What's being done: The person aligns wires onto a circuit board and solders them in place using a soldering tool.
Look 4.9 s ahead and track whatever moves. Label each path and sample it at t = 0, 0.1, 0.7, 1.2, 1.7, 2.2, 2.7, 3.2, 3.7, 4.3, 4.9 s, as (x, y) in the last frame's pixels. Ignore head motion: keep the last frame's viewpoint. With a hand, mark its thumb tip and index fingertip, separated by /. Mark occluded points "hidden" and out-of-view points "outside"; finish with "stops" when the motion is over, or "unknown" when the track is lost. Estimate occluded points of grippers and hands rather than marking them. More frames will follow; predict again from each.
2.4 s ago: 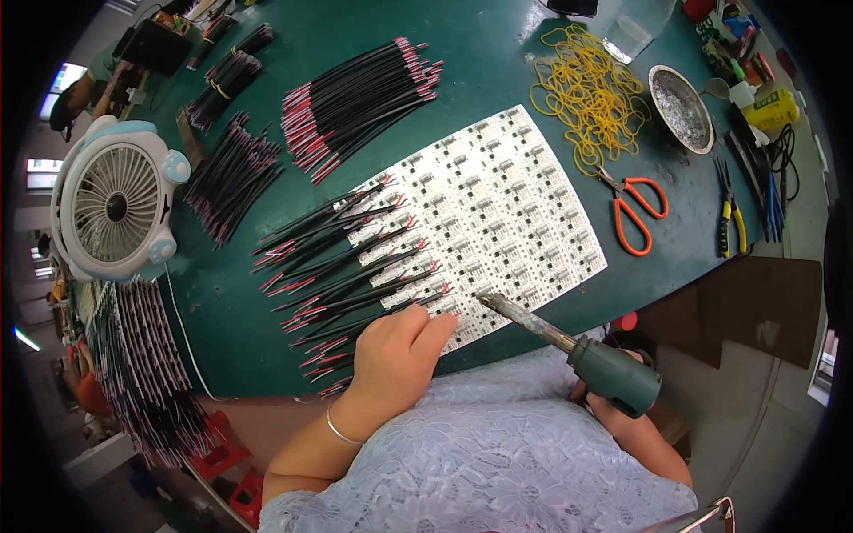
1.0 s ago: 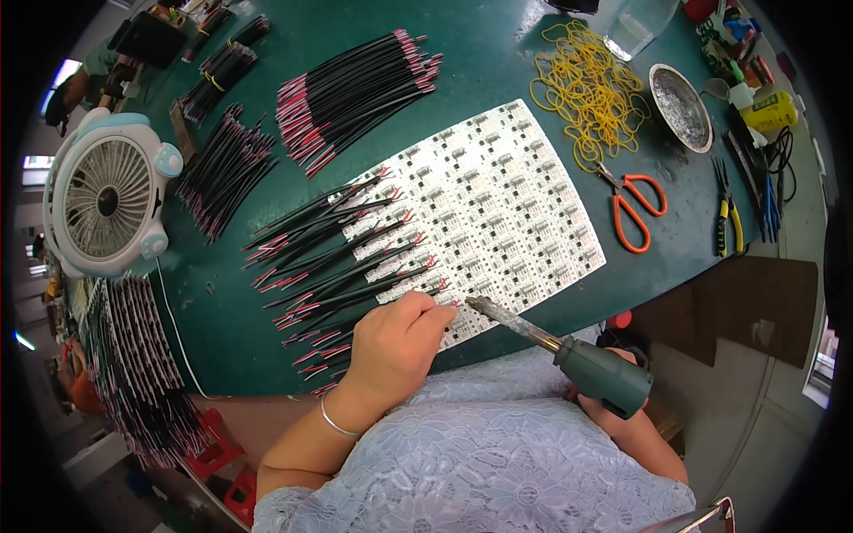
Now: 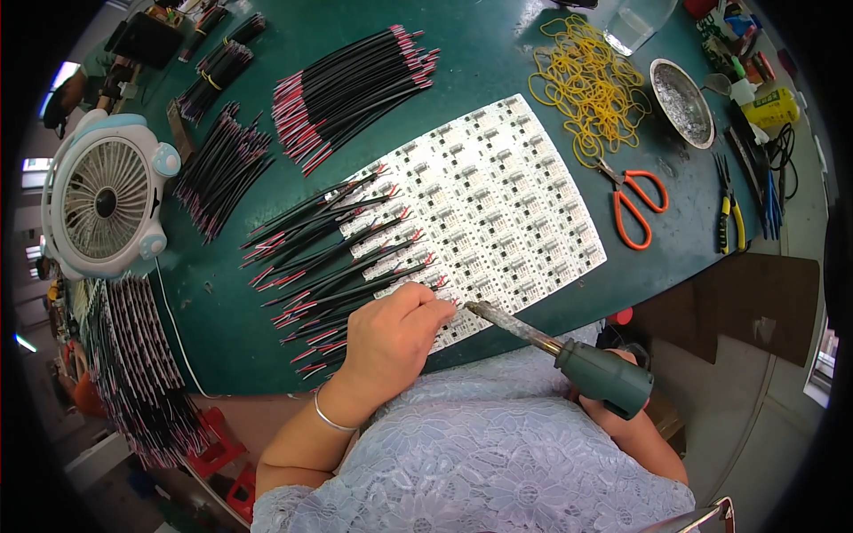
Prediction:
green soldering gun: (586, 366) (583, 367) (664, 220) (660, 212) (668, 205) (670, 202) (666, 324) (603, 368) (603, 369) (587, 370) (596, 372)
black wire with red and white ends: (330, 368) (329, 366) (325, 361) (373, 345) stops
black wire with red and white ends: hidden hidden hidden hidden hidden (384, 36) (331, 391) (350, 381) stops
right hand: (575, 389)/(571, 379) (574, 389)/(571, 379) (654, 268)/(637, 218) (640, 246)/(631, 195) (649, 246)/(634, 198) (658, 238)/(642, 192) (648, 372)/(632, 304) (584, 393)/(582, 383) (583, 397)/(582, 386) (574, 396)/(570, 380) (578, 398)/(574, 387)

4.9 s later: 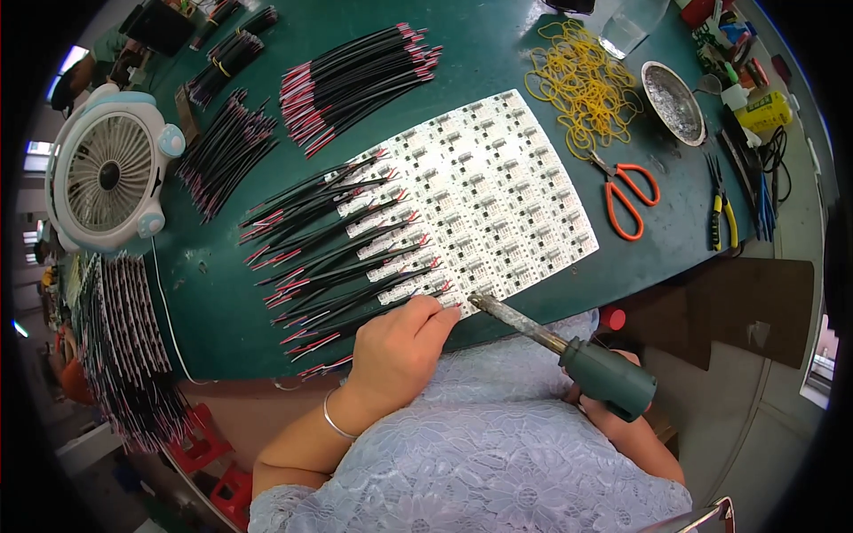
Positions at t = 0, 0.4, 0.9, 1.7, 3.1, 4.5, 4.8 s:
green soldering gun: (590, 365) (582, 363) (606, 360) (586, 369) (593, 367) (616, 192) (614, 192)
left hand: (438, 326)/(453, 314) (443, 323)/(452, 317) (443, 324)/(452, 318) (440, 326)/(451, 320) (435, 326)/(428, 330) unknown
right hand: (571, 392)/(568, 380) (571, 393)/(568, 377) (592, 396)/(578, 372) (573, 395)/(569, 376) (572, 406)/(594, 358) (617, 217)/(586, 195) (616, 217)/(587, 192)

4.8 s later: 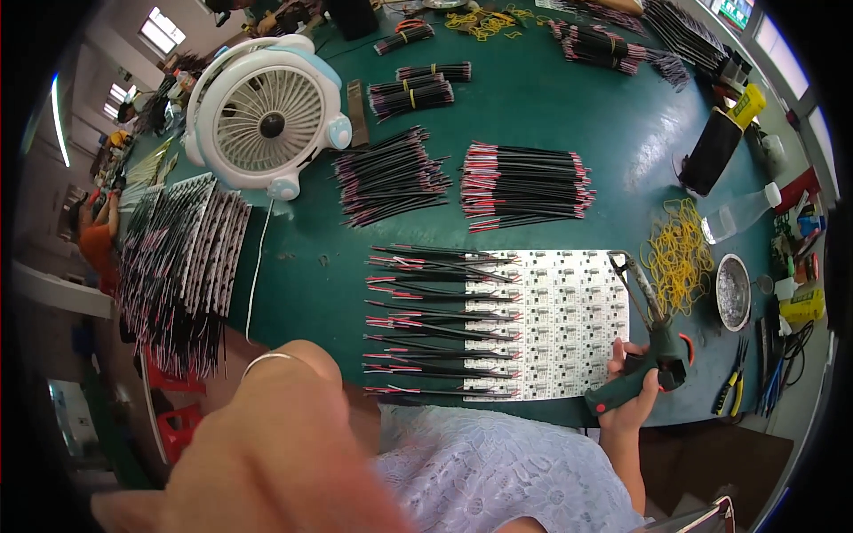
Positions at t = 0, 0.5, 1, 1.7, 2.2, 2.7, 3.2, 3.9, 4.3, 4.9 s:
green soldering gun: (662, 350) (663, 356) (660, 351) (659, 348) (663, 353) (706, 353) (655, 332) (652, 338) (645, 338) (616, 344)
bunch of black wires with purple ends: hidden hidden (397, 149) (308, 124) (331, 189) (520, 255) (465, 272) (407, 212) (389, 199) (466, 271)
right hand: (656, 369)/(644, 343) (655, 379)/(645, 351) (654, 375)/(642, 347) (653, 371)/(641, 343) (656, 375)/(644, 347) (691, 381)/(676, 344) (652, 352)/(635, 325) (634, 361)/(628, 333) (630, 361)/(631, 331) (595, 377)/(595, 350)

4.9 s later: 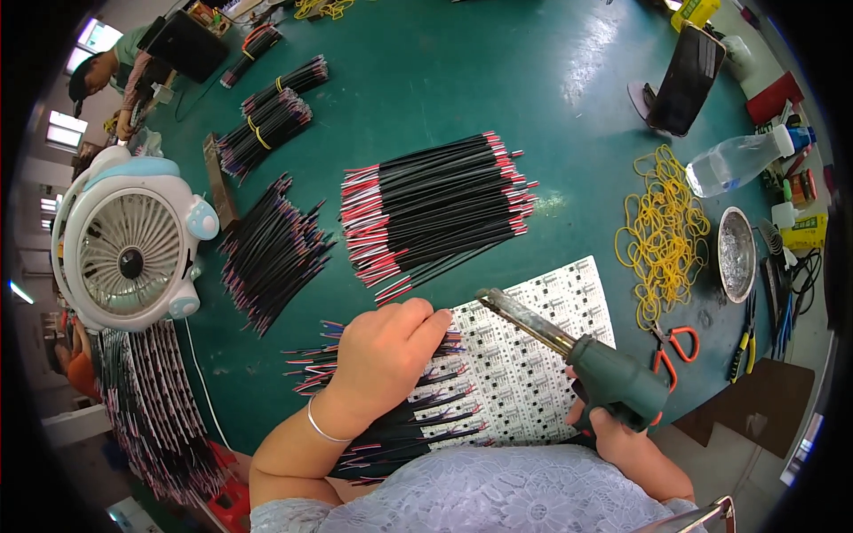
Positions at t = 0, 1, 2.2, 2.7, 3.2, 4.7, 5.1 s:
green soldering gun: (601, 369) (577, 382) (634, 368) (606, 390) (594, 396) (581, 402) (576, 405)
bunch of black wires with purple ends: (389, 350) (391, 344) (392, 340) (391, 366) (396, 371) stops
left hand: (426, 336)/(443, 319) (429, 335)/(442, 319) (431, 340)/(444, 325) (429, 362)/(443, 339) (433, 366)/(451, 345) stops
right hand: (582, 414)/(576, 385) (567, 420)/(566, 396) (614, 411)/(614, 357) (586, 425)/(580, 399) (577, 442)/(576, 392) (577, 430)/(579, 399) (564, 444)/(571, 410)

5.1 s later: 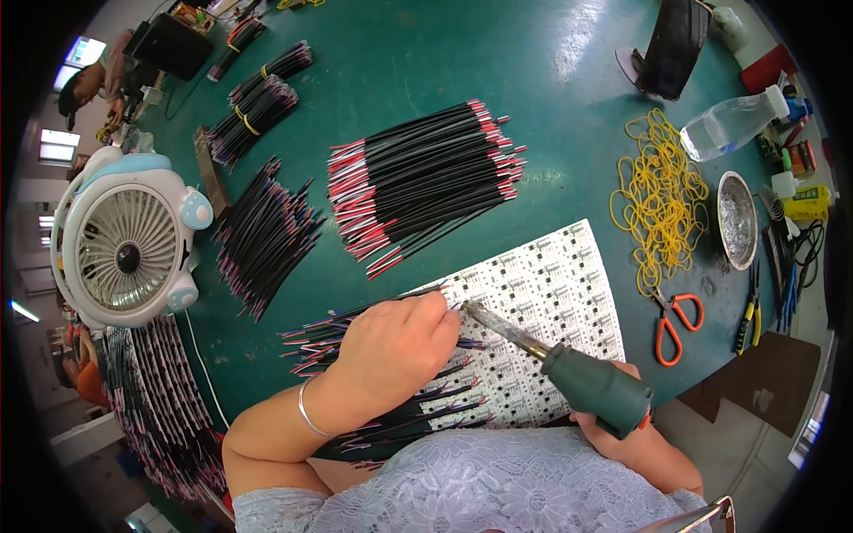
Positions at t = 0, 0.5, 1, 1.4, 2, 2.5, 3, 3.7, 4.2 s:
green soldering gun: (577, 376) (635, 377) (589, 389) (575, 393) (591, 395) (581, 389) (599, 393) (573, 398) (646, 383)
bunch of black wires with purple ends: (396, 345) (398, 366) (397, 364) (398, 363) (398, 362) (398, 359) (398, 359) (400, 362) (430, 379)
left hand: (435, 339)/(449, 319) (443, 355)/(454, 337) (439, 352)/(457, 333) (439, 352)/(455, 336) (436, 353)/(455, 335) (442, 356)/(457, 336) (439, 357)/(455, 338) (441, 358)/(458, 335) (453, 386)/(448, 352)
right hand: (567, 417)/(572, 381) (613, 410)/(613, 371) (577, 424)/(582, 385) (574, 420)/(570, 405) (582, 424)/(580, 399) (577, 417)/(573, 390) (584, 416)/(582, 400) (573, 425)/(568, 396) (628, 417)/(617, 377)

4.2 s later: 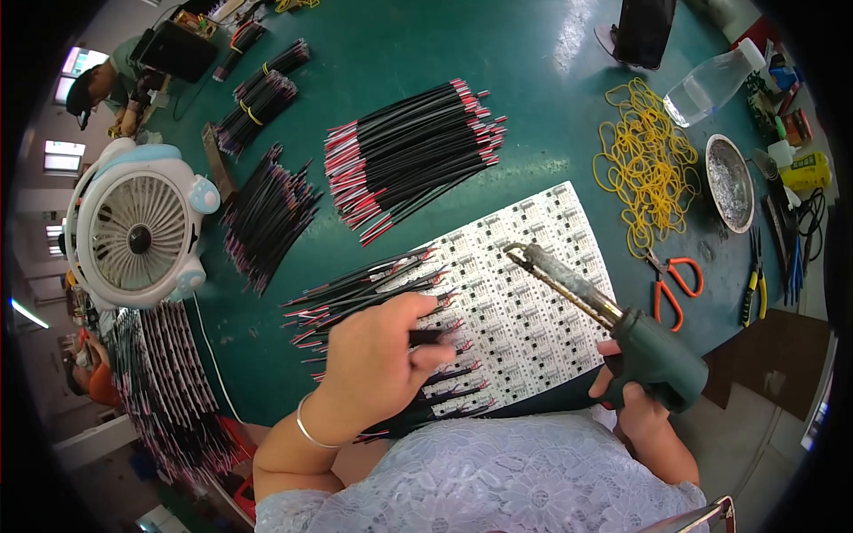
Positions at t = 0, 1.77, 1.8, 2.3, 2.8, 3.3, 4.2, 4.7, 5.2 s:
green soldering gun: (645, 346) (581, 379) (578, 382) (639, 368) (607, 388) (585, 390) (587, 393) (625, 391) (631, 395)
bunch of black wires with purple ends: (418, 338) (400, 351) (401, 352) (399, 349) (406, 374) (405, 375) (408, 370) (412, 371) (413, 397)
left hand: (442, 348)/(435, 309) (442, 341)/(457, 321) (442, 342)/(458, 321) (440, 339)/(451, 315) (440, 354)/(456, 340) (442, 360)/(463, 341) (444, 358)/(461, 346) (449, 362)/(462, 349) (453, 370)/(457, 362)
right hand: (627, 383)/(615, 343) (578, 407)/(575, 391) (578, 408)/(573, 393) (608, 406)/(605, 360) (591, 424)/(587, 383) (582, 416)/(578, 391) (576, 427)/(576, 404) (591, 429)/(596, 384) (616, 424)/(618, 379)

